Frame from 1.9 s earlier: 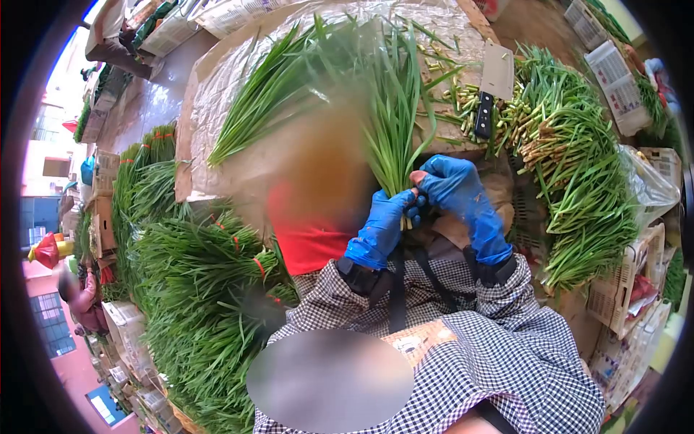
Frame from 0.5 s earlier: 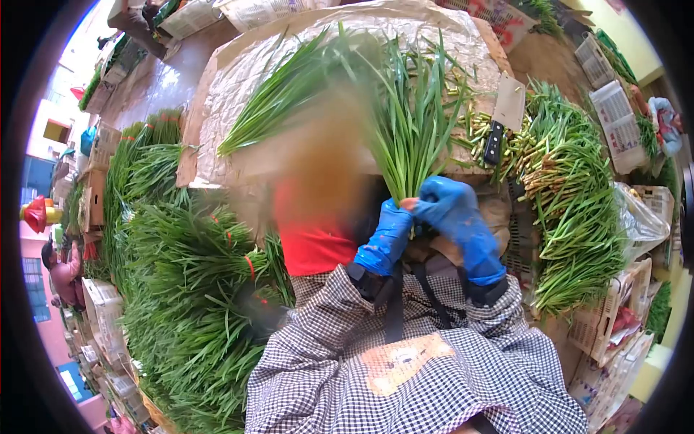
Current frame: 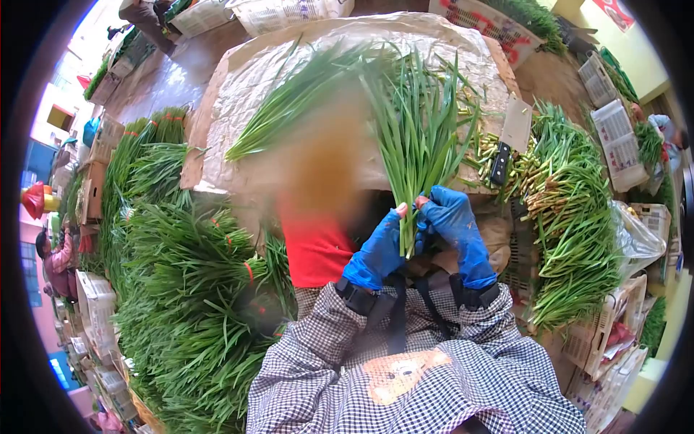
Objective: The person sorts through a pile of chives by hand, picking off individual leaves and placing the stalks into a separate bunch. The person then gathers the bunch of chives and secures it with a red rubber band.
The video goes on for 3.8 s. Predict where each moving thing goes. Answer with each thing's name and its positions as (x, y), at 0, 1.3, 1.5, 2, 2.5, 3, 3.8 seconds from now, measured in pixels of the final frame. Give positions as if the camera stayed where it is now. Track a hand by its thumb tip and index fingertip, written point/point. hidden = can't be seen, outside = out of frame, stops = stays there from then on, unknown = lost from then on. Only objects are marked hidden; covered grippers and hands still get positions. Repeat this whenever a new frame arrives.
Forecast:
small bunch of green chives: (412, 141) (430, 159) (429, 155) (433, 157) (428, 158) (430, 161) (435, 145)
left hand: (405, 207)/(421, 212) (403, 189)/(435, 198) (419, 198)/(437, 197) (425, 204)/(437, 198) (423, 207)/(433, 199) (407, 186)/(437, 195) (430, 195)/(443, 198)
right hand: (420, 199)/(433, 211) (411, 246)/(411, 257) (444, 235)/(449, 241) (434, 248)/(436, 252) (474, 217)/(468, 221) (427, 263)/(429, 262) (443, 253)/(443, 246)

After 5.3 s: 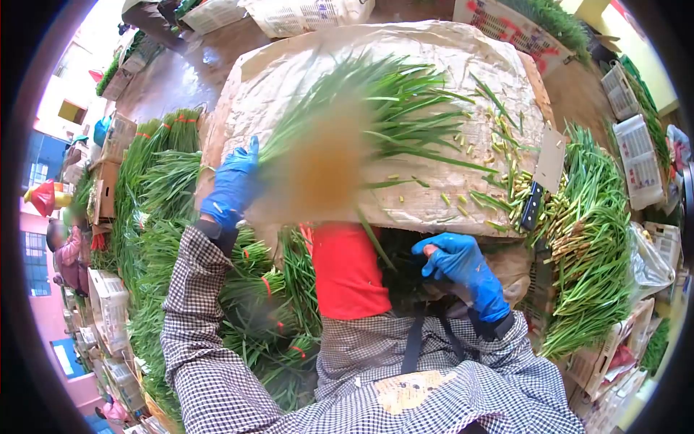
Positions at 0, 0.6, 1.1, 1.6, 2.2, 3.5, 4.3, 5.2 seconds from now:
pile of trimmed chives: (325, 95) (358, 109) (362, 114) (357, 116) (341, 122) (321, 136) (314, 140) (358, 91)
left hand: (259, 183)/(252, 139) (308, 155)/(288, 119) (314, 155)/(291, 119) (315, 156)/(289, 119) (297, 174)/(279, 142) (260, 179)/(257, 166) (219, 177)/(209, 165) (298, 154)/(276, 128)
right hand: (426, 250)/(421, 251) (439, 148)/(432, 138) (407, 128)/(405, 126) (398, 125)/(400, 116) (363, 168)/(362, 178) (322, 217)/(323, 225) (321, 217)/(322, 226) (476, 190)/(472, 188)

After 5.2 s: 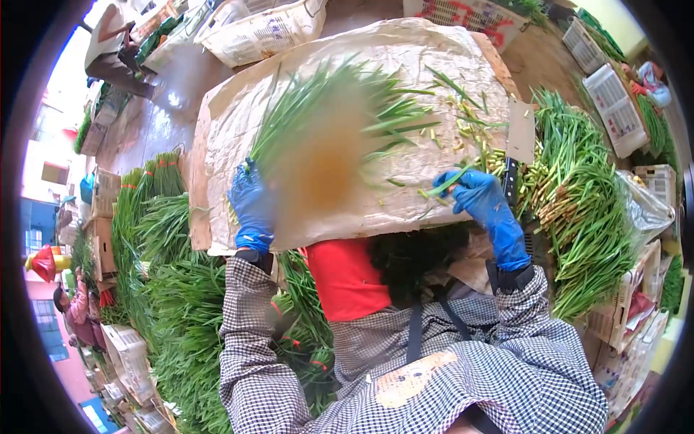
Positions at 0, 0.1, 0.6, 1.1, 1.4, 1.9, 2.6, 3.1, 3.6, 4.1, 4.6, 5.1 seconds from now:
pile of trimmed chives: (320, 109) (318, 108) (323, 101) (318, 96) (322, 97) (317, 100) (321, 100) (320, 107) (315, 126) stops
left hand: (276, 181)/(250, 160) (277, 184)/(250, 162) (308, 144)/(300, 126) (330, 107)/(320, 95) (340, 101)/(335, 100) (327, 103)/(324, 99) (326, 93)/(325, 92) (332, 85)/(330, 82) (370, 123)/(381, 112) (446, 216)/(462, 168) (487, 181)/(497, 162) (578, 267)/(586, 243)
right hand: (448, 180)/(443, 179) (452, 199)/(454, 203) (506, 239)/(499, 228) (493, 231)/(488, 227) (483, 235)/(482, 229) (482, 234)/(479, 229) (482, 234)/(480, 230) (480, 238)/(474, 229) (475, 241)/(468, 233) (497, 232)/(491, 230) (515, 215)/(514, 215) (539, 304)/(533, 307)

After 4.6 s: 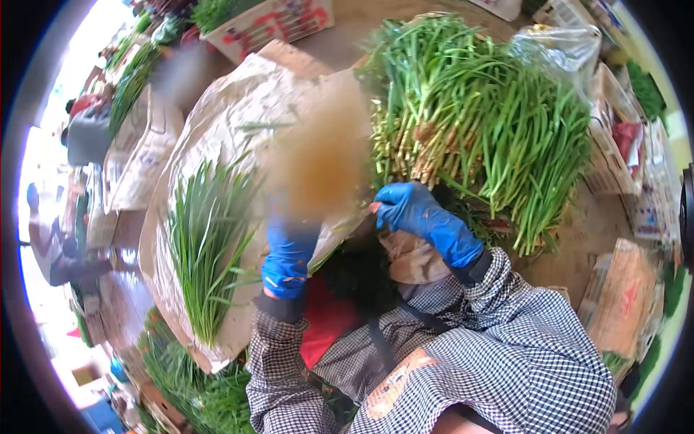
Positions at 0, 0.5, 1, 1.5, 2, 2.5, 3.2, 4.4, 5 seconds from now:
thick bunch of green chives: (548, 179) (548, 179) (548, 184) (545, 192) (561, 199) (566, 191) (584, 196) (459, 192) (279, 129)
left hand: (320, 202)/(312, 180) (494, 200)/(486, 166) (542, 241)/(533, 239) (538, 278)/(532, 263) (546, 236)/(547, 226) (563, 231)/(556, 232) (532, 227)/(548, 211) (353, 151)/(393, 118) (160, 227)/(141, 176)
right hand: (375, 206)/(378, 203) (474, 267)/(474, 269) (554, 228)/(541, 227) (535, 233)/(535, 227) (556, 239)/(553, 232) (550, 228)/(546, 223) (579, 243)/(576, 241) (462, 303)/(449, 276) (312, 255)/(296, 226)

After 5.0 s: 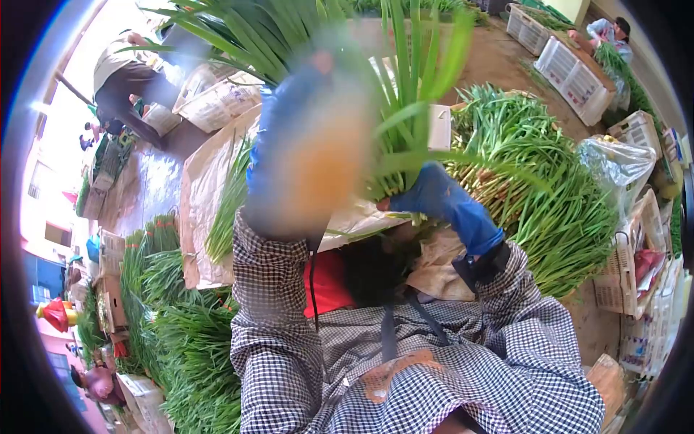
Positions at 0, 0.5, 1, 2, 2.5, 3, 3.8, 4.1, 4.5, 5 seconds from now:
thick bunch of green chives: (407, 114) (366, 96) (366, 88) (230, 291) (260, 325) (275, 324) (272, 326) (273, 328) (277, 334) (276, 339)
single chive stalk with brown root: hidden hidden hidden hidden hidden hidden hidden (325, 274) (400, 252) (398, 184)
left hand: (346, 103)/(343, 73) (370, 145)/(363, 126) (395, 128)/(380, 108) (215, 277)/(219, 270) (221, 327)/(226, 319) (229, 322)/(235, 320) (233, 314)/(238, 304) (230, 323)/(232, 307) (229, 334)/(236, 329) (227, 330)/(233, 328)
right hand: (384, 207)/(382, 182) (368, 148)/(363, 125) (340, 142)/(334, 120) (336, 270)/(333, 246) (366, 272)/(369, 269) (312, 285)/(311, 273) (315, 275)/(308, 255) (342, 266)/(340, 261) (425, 248)/(424, 256) (455, 184)/(447, 183)

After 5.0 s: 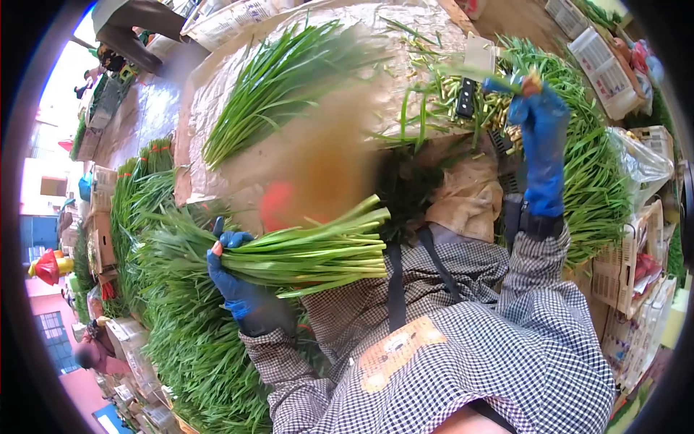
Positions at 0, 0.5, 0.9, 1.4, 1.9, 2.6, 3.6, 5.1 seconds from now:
thick bunch of green chives: (276, 258) (279, 252) (281, 267) (275, 273) (263, 253) (259, 270) (275, 264) (265, 256)
single chive stalk with brown root: (461, 74) (420, 170) hidden hidden hidden hidden hidden hidden
left hand: (215, 244)/(222, 241) (221, 246)/(226, 234) (226, 259)/(231, 240) (225, 261)/(235, 247) (214, 260)/(218, 243) (219, 265)/(221, 246) (229, 259)/(235, 242) (236, 260)/(245, 249)
right hand: (526, 86)/(515, 85) (458, 111)/(456, 98) (363, 207)/(357, 186) (397, 165)/(398, 166) (355, 197)/(349, 174) (322, 190)/(313, 184) (373, 203)/(375, 210) (406, 197)/(406, 197)

